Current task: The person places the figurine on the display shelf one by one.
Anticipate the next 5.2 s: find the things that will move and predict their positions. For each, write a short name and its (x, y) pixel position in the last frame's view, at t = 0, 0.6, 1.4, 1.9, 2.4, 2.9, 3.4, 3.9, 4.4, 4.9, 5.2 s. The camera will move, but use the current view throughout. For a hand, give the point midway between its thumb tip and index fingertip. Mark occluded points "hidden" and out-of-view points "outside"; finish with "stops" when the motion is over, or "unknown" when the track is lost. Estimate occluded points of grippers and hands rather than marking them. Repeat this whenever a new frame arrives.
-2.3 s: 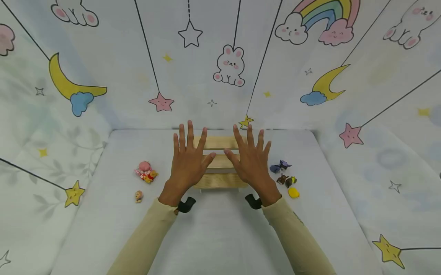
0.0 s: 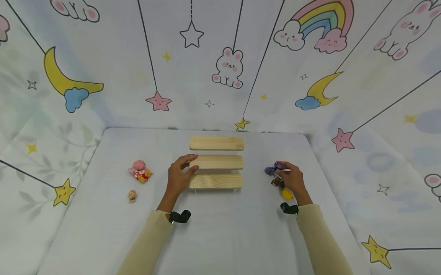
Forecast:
purple figurine: (279, 166) (279, 166) (268, 150) (247, 142) (236, 143) stops
right hand: (279, 166) (279, 167) (268, 150) (250, 141) (239, 141) (235, 141) (251, 138) (275, 150) (273, 167) (271, 169) (268, 167)

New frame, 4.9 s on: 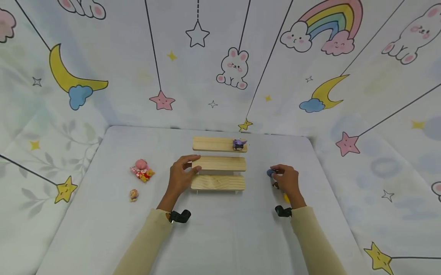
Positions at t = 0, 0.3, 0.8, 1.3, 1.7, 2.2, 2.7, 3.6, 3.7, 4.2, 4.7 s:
blue figurine: (271, 173) (269, 171) (268, 170) (266, 170) (263, 166) (251, 162) (241, 162) stops
right hand: (274, 172) (271, 169) (269, 170) (268, 169) (264, 165) (252, 161) (240, 161) (249, 161) (255, 161) (276, 168) (279, 181)

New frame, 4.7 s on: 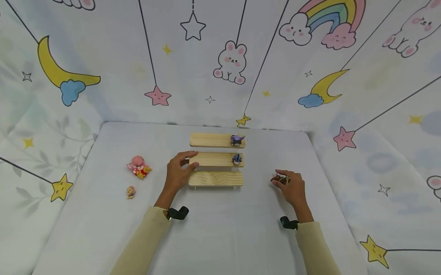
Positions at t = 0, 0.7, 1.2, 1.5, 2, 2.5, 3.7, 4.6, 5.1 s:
brown figurine: (276, 179) (273, 174) (260, 172) (249, 174) (237, 176) stops
right hand: (277, 177) (273, 174) (259, 171) (249, 173) (237, 176) (237, 176) (290, 178) (284, 176) (284, 176)

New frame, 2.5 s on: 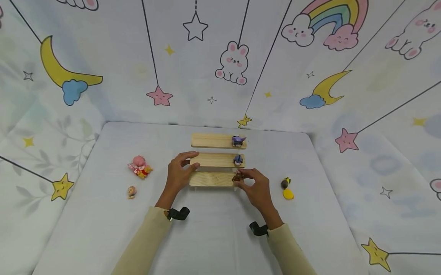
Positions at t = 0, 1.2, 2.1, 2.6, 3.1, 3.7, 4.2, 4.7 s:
yellow and olive figurine: (285, 183) (285, 183) (283, 182) (281, 181) (277, 179) (271, 162) (260, 143) (242, 131)
right hand: (238, 177) (291, 180) (285, 178) (285, 177) (278, 178) (272, 161) (260, 141) (241, 130)

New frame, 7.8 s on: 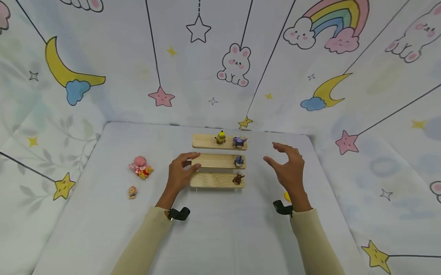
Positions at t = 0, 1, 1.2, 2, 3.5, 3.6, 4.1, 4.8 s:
yellow duck figurine: (287, 196) (289, 196) (290, 197) (287, 180) (265, 164) (265, 164) (259, 164) (240, 161)
right hand: (270, 151) (289, 193) (289, 195) (289, 181) (267, 164) (267, 164) (258, 163) (242, 161)

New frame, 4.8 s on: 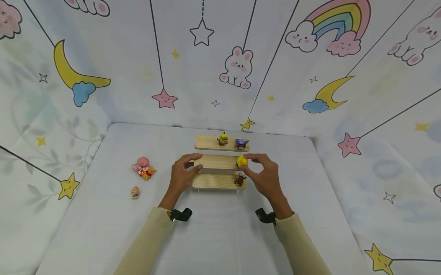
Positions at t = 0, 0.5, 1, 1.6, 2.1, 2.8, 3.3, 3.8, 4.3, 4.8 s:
yellow duck figurine: (242, 162) (229, 161) (223, 164) stops
left hand: (204, 161) (203, 161) (203, 161) (203, 161) (204, 161) (204, 161) (203, 161) (196, 159) (166, 157) (149, 157)
right hand: (244, 162) (231, 162) (224, 164) (224, 163) (231, 160) (249, 164) stops

